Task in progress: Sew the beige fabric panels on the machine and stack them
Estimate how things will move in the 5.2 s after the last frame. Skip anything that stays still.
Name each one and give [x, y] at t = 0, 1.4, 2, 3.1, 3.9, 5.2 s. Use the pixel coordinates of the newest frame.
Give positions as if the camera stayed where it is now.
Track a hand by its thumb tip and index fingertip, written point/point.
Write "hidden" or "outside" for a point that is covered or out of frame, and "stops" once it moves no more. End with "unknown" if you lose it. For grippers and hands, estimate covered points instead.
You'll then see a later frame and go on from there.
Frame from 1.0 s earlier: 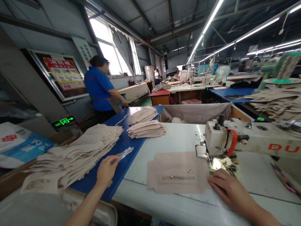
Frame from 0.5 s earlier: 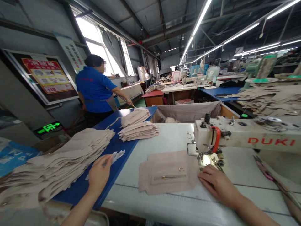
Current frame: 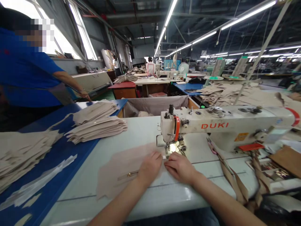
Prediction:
beige zippered fabric panel: [129, 171] [130, 171] [130, 172] [137, 162] [139, 159] hidden
small white label: hidden [154, 154] [153, 155] [157, 150] [158, 149] hidden
left hand: [161, 158]/[163, 161] [159, 158]/[164, 158] [159, 159]/[164, 158] [166, 157]/[169, 152] [166, 156]/[170, 151] unknown
right hand: [167, 166]/[166, 169] [167, 165]/[167, 167] [167, 162]/[166, 161] [171, 153]/[170, 155] [171, 154]/[172, 157] [172, 159]/[168, 161]

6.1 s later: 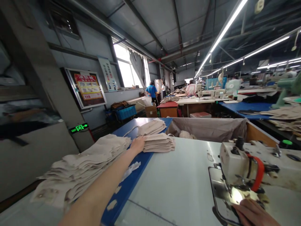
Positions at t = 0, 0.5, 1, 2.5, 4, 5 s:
beige zippered fabric panel: [89, 156] [88, 157] hidden [183, 197] [189, 199] [183, 195]
small white label: hidden hidden hidden hidden [138, 168] [208, 187]
left hand: [148, 142]/[147, 138] [120, 146]/[119, 142] unknown

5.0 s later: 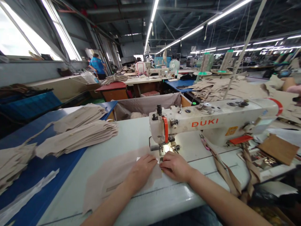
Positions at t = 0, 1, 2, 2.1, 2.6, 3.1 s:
beige zippered fabric panel: [122, 179] [122, 179] [128, 171] [128, 170] stops
small white label: [145, 159] [146, 160] [149, 155] stops
left hand: [153, 163]/[157, 165] [155, 163]/[159, 164] [159, 160]/[162, 154] stops
right hand: [161, 168]/[161, 169] [162, 165]/[162, 167] [164, 155]/[164, 159] stops

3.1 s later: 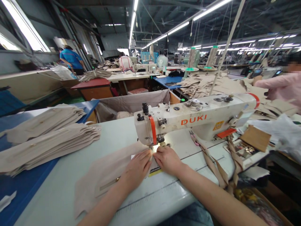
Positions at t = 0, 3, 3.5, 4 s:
beige zippered fabric panel: [113, 176] [38, 147] stops
right hand: [155, 157]/[156, 160] [154, 169]/[152, 165] [154, 166]/[152, 165] [154, 165]/[152, 166]

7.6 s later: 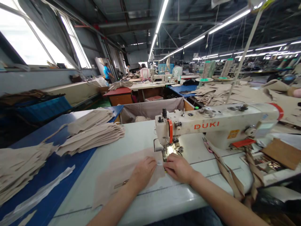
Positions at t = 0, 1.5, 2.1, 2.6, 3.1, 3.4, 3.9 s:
beige zippered fabric panel: [129, 176] [128, 178] [127, 178] [127, 177] [133, 172] [134, 169] [135, 168]
small white label: [157, 163] [150, 160] [150, 160] [149, 160] [155, 156] [155, 153] [155, 153]
left hand: [155, 163]/[157, 166] [157, 162]/[162, 163] [157, 163]/[162, 163] [159, 167]/[163, 161] [164, 162]/[168, 157] [164, 159]/[167, 154] [165, 159]/[167, 154]
right hand: [166, 168]/[166, 171] [165, 167]/[165, 170] [165, 166]/[165, 167] [165, 165]/[165, 166] [169, 158]/[168, 160] stops

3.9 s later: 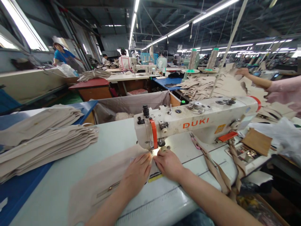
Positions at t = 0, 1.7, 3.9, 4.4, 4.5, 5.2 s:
beige zippered fabric panel: [111, 183] [69, 211] [26, 151] stops
beige zippered fabric panel: hidden hidden [97, 207] [99, 203] [101, 201] [111, 200]
left hand: [149, 165]/[153, 157] outside/[49, 210] [136, 197]/[141, 199] [133, 188]/[136, 171] [135, 186]/[137, 169] outside
right hand: [155, 161]/[155, 164] [155, 168]/[152, 170] [156, 166]/[154, 170] [150, 175]/[149, 177] [148, 184]/[147, 187] [150, 186]/[147, 188]

